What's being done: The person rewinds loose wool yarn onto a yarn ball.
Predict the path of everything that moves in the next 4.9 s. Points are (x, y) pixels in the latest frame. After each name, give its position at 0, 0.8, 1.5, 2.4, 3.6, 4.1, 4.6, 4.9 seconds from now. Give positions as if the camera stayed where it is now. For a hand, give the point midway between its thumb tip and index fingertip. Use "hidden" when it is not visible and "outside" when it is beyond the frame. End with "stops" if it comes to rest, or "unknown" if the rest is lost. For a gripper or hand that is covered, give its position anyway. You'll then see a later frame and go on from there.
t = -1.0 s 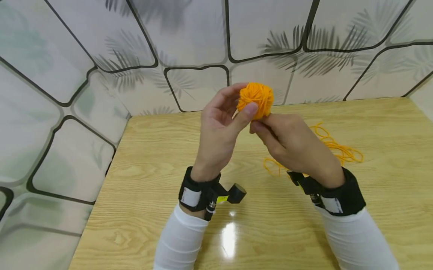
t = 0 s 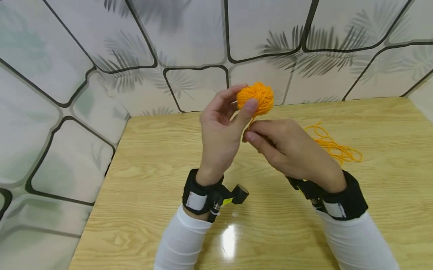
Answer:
orange yarn ball with loose tail: (256, 100) (250, 99) (250, 102) (264, 117) (272, 119) (246, 99) (269, 110) (268, 100)
left hand: (251, 96) (253, 101) (253, 102) (266, 114) (268, 118) (249, 99) (265, 108) (261, 96)
right hand: (252, 141) (262, 128) (264, 132) (279, 121) (280, 109) (258, 135) (280, 105) (277, 103)

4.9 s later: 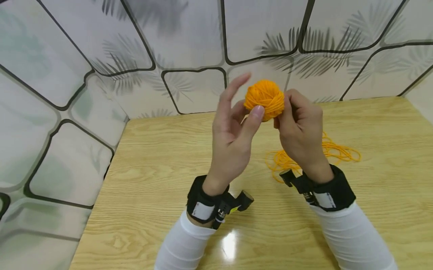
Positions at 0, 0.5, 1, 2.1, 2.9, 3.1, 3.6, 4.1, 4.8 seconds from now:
orange yarn ball with loose tail: (265, 100) (263, 106) (267, 134) (253, 117) (249, 111) (244, 103) (256, 130) (243, 101) (253, 106)
left hand: (258, 97) (260, 106) (275, 127) (250, 109) (247, 105) (241, 100) (258, 128) (236, 94) (244, 105)
right hand: (274, 104) (273, 106) (278, 112) (262, 130) (263, 129) (260, 140) (268, 125) (262, 130) (263, 116)

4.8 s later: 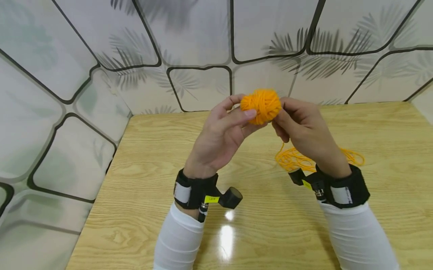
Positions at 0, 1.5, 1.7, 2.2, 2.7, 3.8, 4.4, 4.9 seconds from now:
orange yarn ball with loose tail: (261, 106) (242, 101) (228, 85) (258, 104) (251, 99) (266, 113) (270, 111) (260, 109)
left hand: (252, 105) (241, 95) (231, 87) (257, 103) (251, 99) (274, 117) (276, 111) (264, 104)
right hand: (270, 117) (264, 108) (258, 100) (272, 91) (270, 99) (267, 115) (270, 111) (271, 109)

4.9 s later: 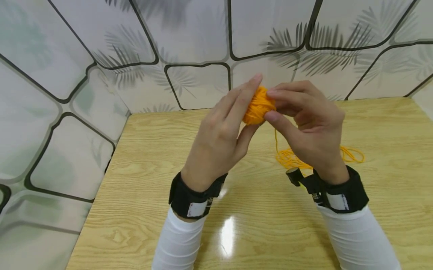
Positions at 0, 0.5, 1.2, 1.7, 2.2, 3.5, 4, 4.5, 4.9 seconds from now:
orange yarn ball with loose tail: (258, 106) (261, 108) (258, 115) (265, 116) (263, 110) (258, 108) (251, 110) (275, 124) (270, 115)
left hand: (262, 101) (266, 108) (262, 107) (262, 109) (259, 103) (260, 103) (261, 108) (275, 133) (269, 113)
right hand: (269, 106) (272, 102) (280, 124) (295, 113) (291, 114) (277, 110) (282, 120) unknown

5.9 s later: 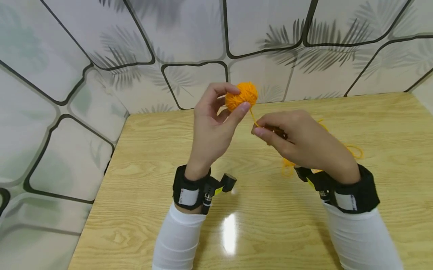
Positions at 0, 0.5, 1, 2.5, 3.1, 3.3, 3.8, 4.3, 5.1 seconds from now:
orange yarn ball with loose tail: (242, 98) (266, 130) (240, 99) (243, 108) (260, 108) (244, 98) (258, 103) (265, 114) (239, 94)
left hand: (244, 100) (263, 120) (241, 98) (251, 105) (246, 99) (242, 95) (251, 101) (253, 108) (237, 97)
right hand: (259, 134) (279, 106) (257, 132) (261, 137) (265, 117) (262, 131) (266, 121) (269, 116) (257, 129)

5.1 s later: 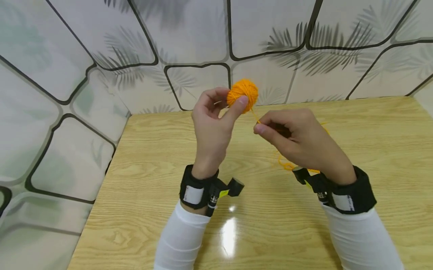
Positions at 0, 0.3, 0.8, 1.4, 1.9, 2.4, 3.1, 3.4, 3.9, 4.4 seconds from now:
orange yarn ball with loose tail: (243, 96) (258, 129) (243, 99) (246, 105) (249, 107) (261, 118) (258, 124) (258, 119) (242, 100) (261, 123)
left hand: (241, 98) (254, 119) (245, 102) (239, 99) (249, 105) (251, 111) (256, 111) (250, 102) (241, 96) (252, 101)
right hand: (261, 131) (274, 115) (265, 122) (265, 118) (264, 123) (271, 110) (269, 117) (270, 116) (264, 123) (275, 109)

